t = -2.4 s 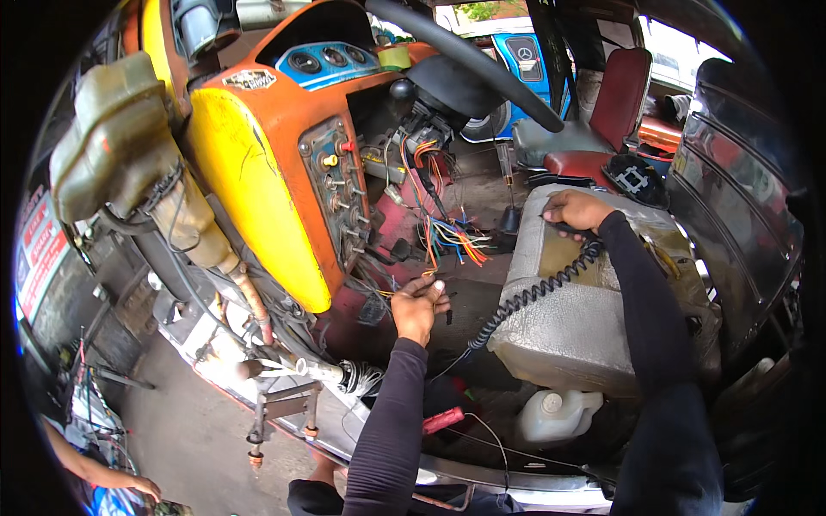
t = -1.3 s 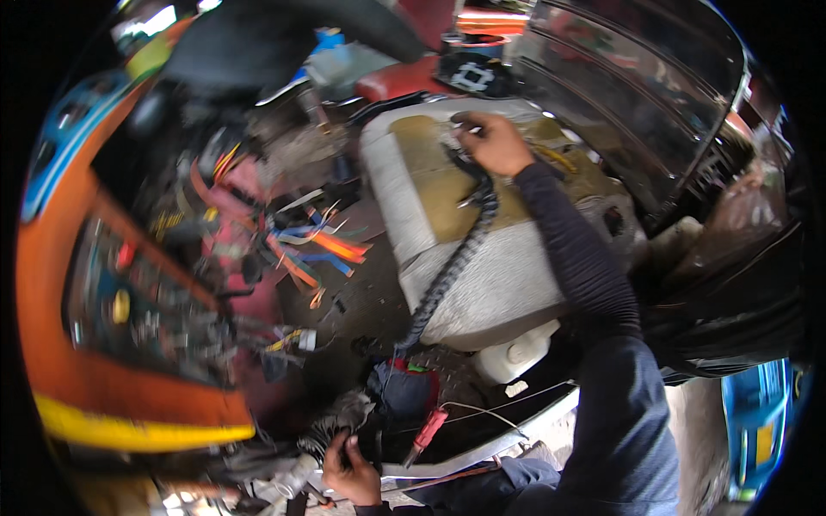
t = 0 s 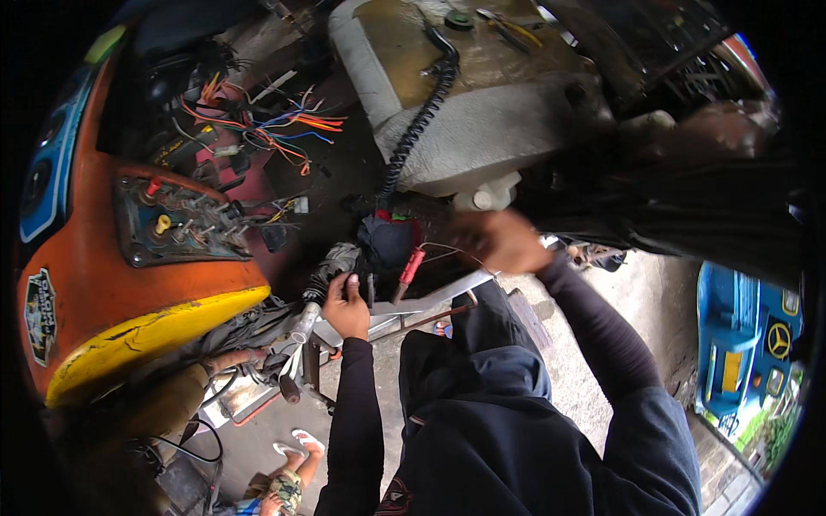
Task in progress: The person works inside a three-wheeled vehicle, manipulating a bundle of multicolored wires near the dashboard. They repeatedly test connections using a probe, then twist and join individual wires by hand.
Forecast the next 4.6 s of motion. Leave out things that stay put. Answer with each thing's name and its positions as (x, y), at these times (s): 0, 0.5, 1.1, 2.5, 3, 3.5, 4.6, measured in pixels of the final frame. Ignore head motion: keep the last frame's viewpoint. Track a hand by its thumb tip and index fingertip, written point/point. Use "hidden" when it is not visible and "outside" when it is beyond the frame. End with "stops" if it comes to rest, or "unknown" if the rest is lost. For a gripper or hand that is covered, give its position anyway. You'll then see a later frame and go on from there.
left hand: (353, 276)/(349, 275) (354, 279)/(351, 282) (356, 280)/(349, 281) (512, 119)/(508, 114) (511, 112)/(508, 106) (526, 98)/(525, 92) (524, 103)/(525, 94)
right hand: (469, 255)/(452, 233) (414, 278)/(410, 276) unknown

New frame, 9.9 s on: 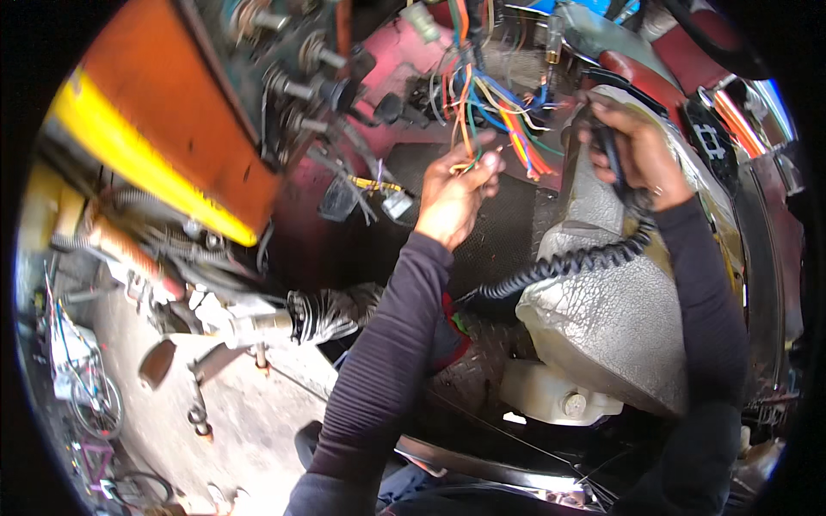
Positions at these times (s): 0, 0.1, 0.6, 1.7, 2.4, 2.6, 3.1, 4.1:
black test probe with coiled cord: (610, 155) (622, 168) (615, 181) (617, 163) (608, 157) (605, 156) (710, 41) (632, 177)
left hand: (490, 159)/(491, 141) (501, 148)/(504, 133) (504, 151)/(510, 146) (487, 156)/(495, 151) (488, 158)/(492, 154) (486, 158)/(491, 154) (480, 157)/(485, 154) (488, 156)/(495, 153)
right hand: (597, 107)/(574, 102) (599, 121)/(575, 110) (575, 140)/(555, 128) (571, 127)/(556, 109) (560, 124)/(545, 114) (560, 124)/(545, 115) (608, 4)/outside (580, 147)/(567, 128)

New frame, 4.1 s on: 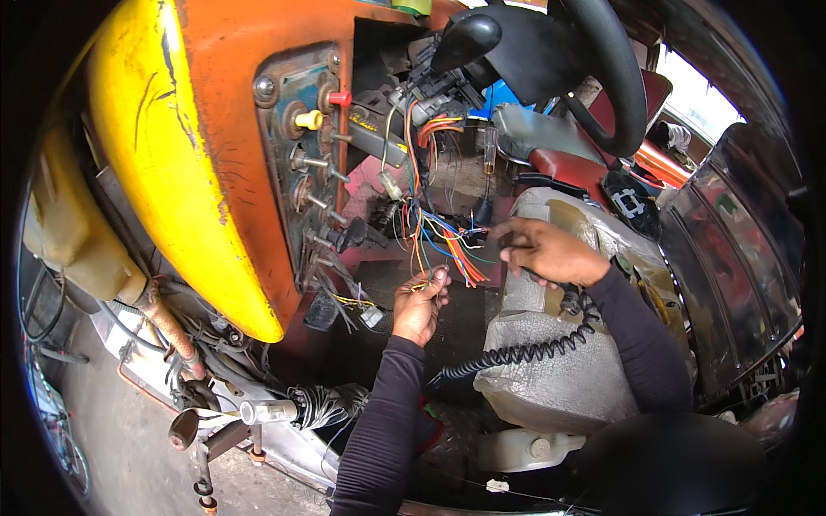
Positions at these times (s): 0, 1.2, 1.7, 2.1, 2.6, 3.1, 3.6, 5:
black test probe with coiled cord: (542, 268) (543, 253) (542, 251) (539, 251) (542, 252) (541, 257) (538, 258) (553, 287)
left hand: (440, 272)/(445, 268) (442, 275)/(444, 271) (440, 274)/(443, 271) (440, 275)/(443, 272) (439, 275)/(442, 271) (439, 275)/(441, 272) (436, 274)/(439, 271) (461, 304)/(462, 305)
right hand: (507, 255)/(497, 241) (510, 241)/(496, 208) (499, 246)/(487, 228) (495, 245)/(488, 232) (501, 245)/(494, 228) (498, 264)/(492, 242) (495, 263)/(491, 247) (503, 266)/(490, 266)

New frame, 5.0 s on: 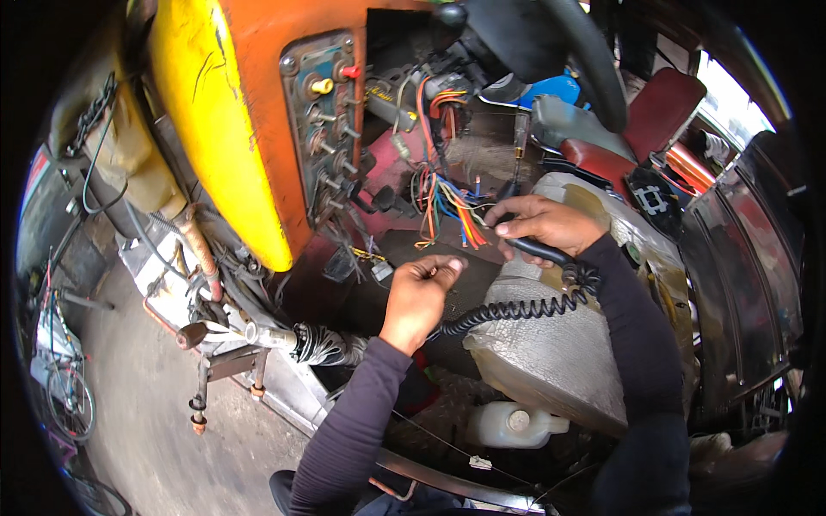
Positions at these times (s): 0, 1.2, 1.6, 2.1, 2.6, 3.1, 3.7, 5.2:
black test probe with coiled cord: (538, 249) (606, 254) (621, 263) stops
bundle of multicolored wires: (449, 206) (450, 210) (470, 209) (451, 204) (462, 205) (451, 208) stops
thin black loose wire: hidden hidden hidden hidden hidden hidden (161, 514) (435, 299)
left hand: (457, 264)/(460, 266) (448, 236)/(448, 242) (461, 254)/(462, 251) (445, 244)/(446, 254) (452, 272)/(459, 275) (274, 372)/(287, 349) outside (465, 230)/(456, 230)
right hand: (498, 230)/(489, 232) (567, 226)/(572, 212) (495, 248)/(480, 237) (466, 253)/(460, 246) (498, 229)/(493, 218) (493, 217)/(492, 212) (505, 185)/(505, 184) (479, 230)/(473, 239)

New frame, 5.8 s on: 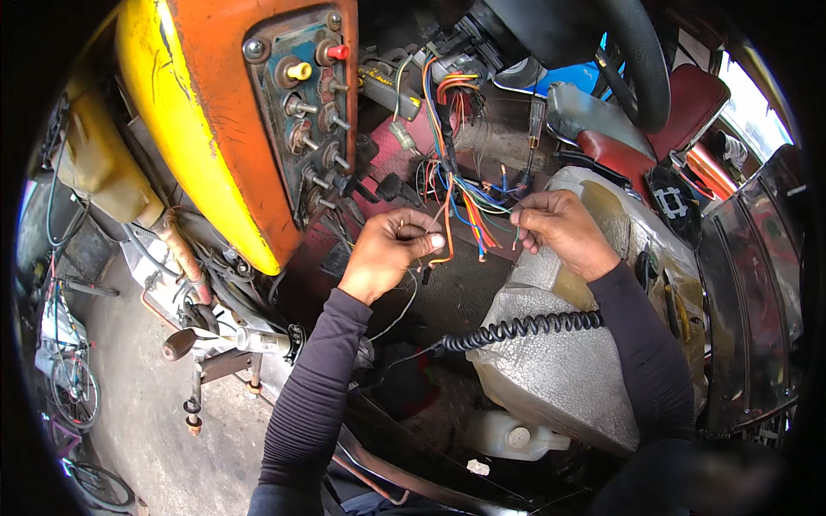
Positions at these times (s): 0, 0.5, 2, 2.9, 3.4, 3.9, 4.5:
left hand: (442, 241)/(437, 235) (427, 248)/(424, 231) (463, 218)/(468, 198) (437, 272)/(436, 250) (434, 265)/(426, 250) (493, 260)/(484, 243) (495, 233)/(489, 222)
right hand: (515, 214)/(512, 224) (502, 241)/(494, 245) (534, 230)/(531, 214) (537, 221)/(534, 208) (529, 223)/(526, 209) (523, 234)/(519, 219) (523, 238)/(519, 225)

